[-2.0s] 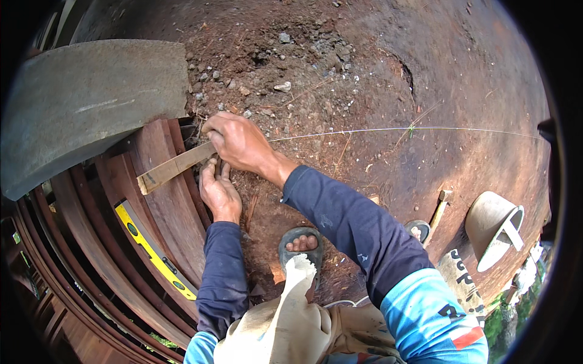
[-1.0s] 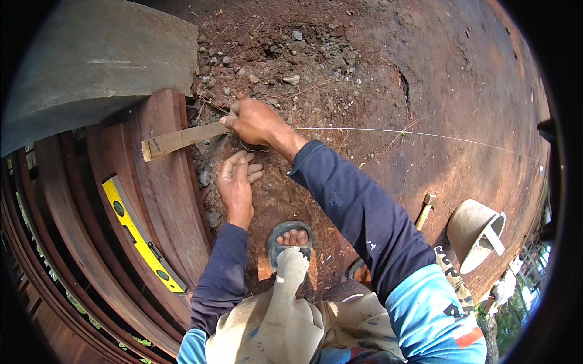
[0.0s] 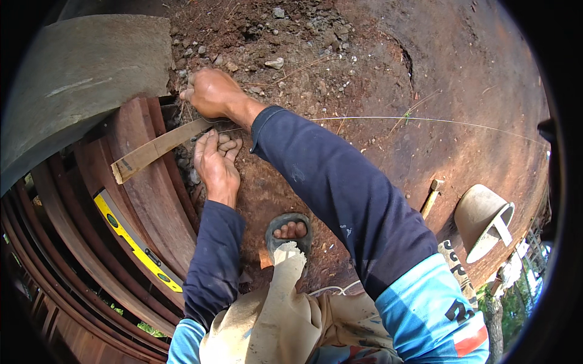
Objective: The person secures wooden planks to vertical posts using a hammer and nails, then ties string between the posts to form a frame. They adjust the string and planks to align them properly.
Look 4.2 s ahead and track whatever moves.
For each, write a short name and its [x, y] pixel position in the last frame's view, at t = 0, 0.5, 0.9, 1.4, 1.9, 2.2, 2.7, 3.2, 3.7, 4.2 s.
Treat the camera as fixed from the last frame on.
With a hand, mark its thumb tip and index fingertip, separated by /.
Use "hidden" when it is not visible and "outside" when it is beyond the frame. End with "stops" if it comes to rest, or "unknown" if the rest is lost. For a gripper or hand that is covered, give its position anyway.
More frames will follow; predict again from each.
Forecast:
left hand: [212, 131]/[213, 131] [208, 130]/[211, 128] [203, 131]/[208, 130] [199, 130]/[204, 130] [202, 132]/[205, 128] [205, 131]/[207, 127] [202, 128]/[206, 128] [211, 139]/[215, 135] [195, 139]/[193, 133] [195, 132]/[187, 129]
right hand: [182, 97]/[198, 96] [200, 92]/[213, 91] [212, 100]/[225, 100] [218, 92]/[222, 94] [213, 94]/[226, 97] [217, 104]/[230, 107] [224, 116]/[237, 117] [221, 155]/[226, 149] [220, 153]/[219, 146] [188, 118]/[189, 118]

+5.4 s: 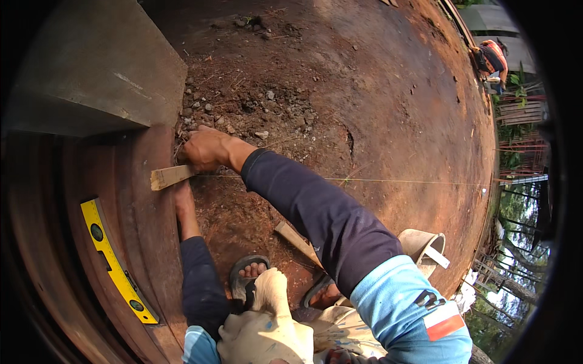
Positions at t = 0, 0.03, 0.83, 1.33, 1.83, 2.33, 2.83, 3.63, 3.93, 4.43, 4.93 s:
thin white string line: [328, 178] [330, 178] [316, 176] [315, 175] [311, 173] [313, 173] [314, 176] [310, 176] [306, 173] [312, 175] [312, 175]
left hand: [176, 184]/[175, 170] [177, 184]/[176, 170] [191, 177]/[188, 171] [193, 174]/[189, 168] [192, 184]/[196, 179] [175, 176]/[182, 172] [184, 167]/[176, 162] [167, 168]/[169, 158] [172, 169]/[174, 163] [183, 166]/[188, 158] [180, 192]/[176, 180]
right hand: [193, 162]/[194, 161] [194, 163]/[195, 161] [202, 163]/[196, 155] [216, 172]/[220, 168] [203, 207]/[207, 206] [199, 158]/[201, 155] [181, 160]/[180, 159] [176, 150]/[177, 141] [187, 155]/[191, 147] [198, 186]/[198, 180] [180, 190]/[180, 188]

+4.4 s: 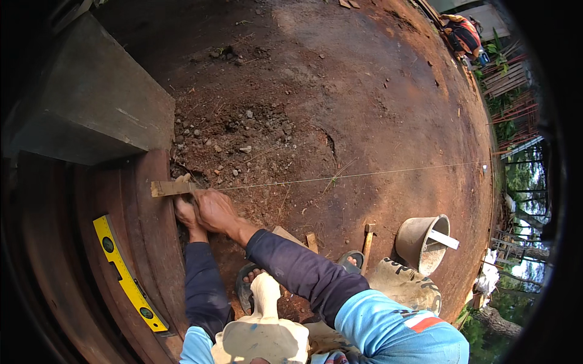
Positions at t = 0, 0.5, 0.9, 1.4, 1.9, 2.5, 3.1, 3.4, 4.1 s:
hammer with thick wooden handle: [291, 239] [291, 239] [291, 239] [315, 250] [330, 251] [377, 243] [382, 242] stops
left hand: [181, 188]/[186, 181] [181, 211]/[177, 201] [186, 216]/[176, 207] [205, 221]/[196, 207] [239, 227]/[241, 219] [240, 264]/[236, 258] outside [378, 363]/[365, 362] [415, 281]/[397, 274]
right hand: [196, 203]/[196, 197] [180, 207]/[180, 206] [177, 209]/[180, 208] [275, 229]/[276, 214] [311, 261]/[311, 247] [352, 257]/[353, 247] [394, 335]/[387, 333] [419, 345]/[409, 343] [420, 361]/[409, 362]

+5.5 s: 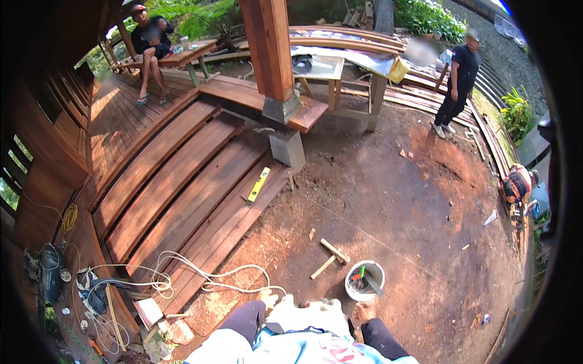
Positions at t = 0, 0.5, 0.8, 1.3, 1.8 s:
left hand: [277, 295]/[274, 294] [261, 274]/[253, 266] [273, 321]/[270, 316] [303, 328]/[299, 323] [317, 330]/[316, 325]
right hand: [355, 305]/[354, 305] [343, 350]/[344, 352] [341, 341]/[345, 337] [355, 363]/[355, 361] outside

